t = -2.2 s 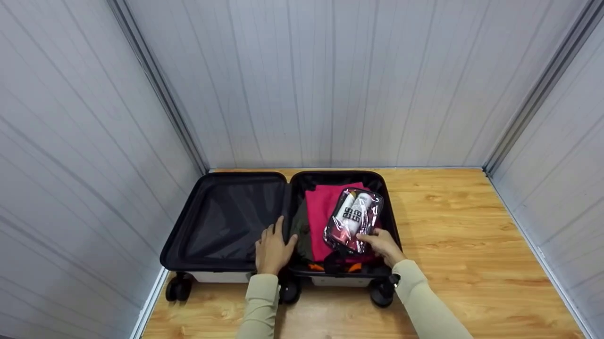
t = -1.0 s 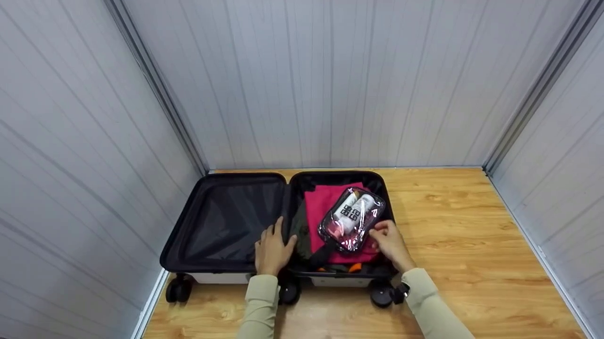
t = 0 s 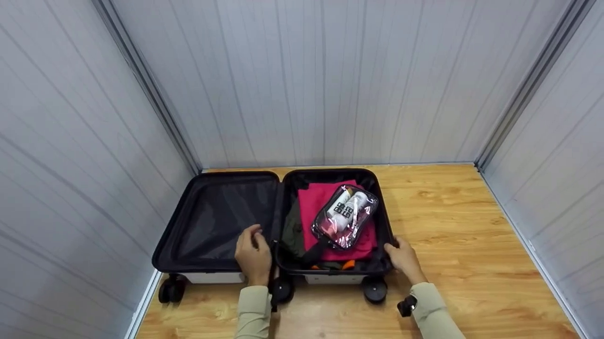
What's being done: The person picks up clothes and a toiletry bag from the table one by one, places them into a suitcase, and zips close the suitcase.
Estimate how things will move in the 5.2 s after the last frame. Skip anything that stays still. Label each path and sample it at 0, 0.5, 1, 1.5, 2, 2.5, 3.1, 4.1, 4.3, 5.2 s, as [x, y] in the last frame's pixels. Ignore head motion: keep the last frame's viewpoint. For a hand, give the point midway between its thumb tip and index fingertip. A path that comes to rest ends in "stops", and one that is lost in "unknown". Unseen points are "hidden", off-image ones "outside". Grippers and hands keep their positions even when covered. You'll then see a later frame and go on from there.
white hard-shell suitcase: [277, 227] [277, 227] [278, 226] [277, 226] [277, 227] [277, 227] [276, 225] [276, 216] [277, 213] [290, 207]
left hand: [256, 227] [213, 259] [232, 257] [239, 262] [239, 262] [237, 261] [222, 261] [216, 249] [219, 244] [238, 236]

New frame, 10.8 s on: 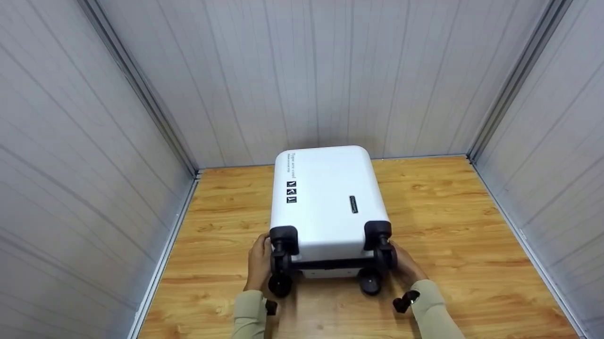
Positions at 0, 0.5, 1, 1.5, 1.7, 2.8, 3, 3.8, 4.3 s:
left hand: [268, 234] [267, 242] [266, 243] [265, 243] [266, 243] [267, 256] [267, 258] [270, 270] [273, 273]

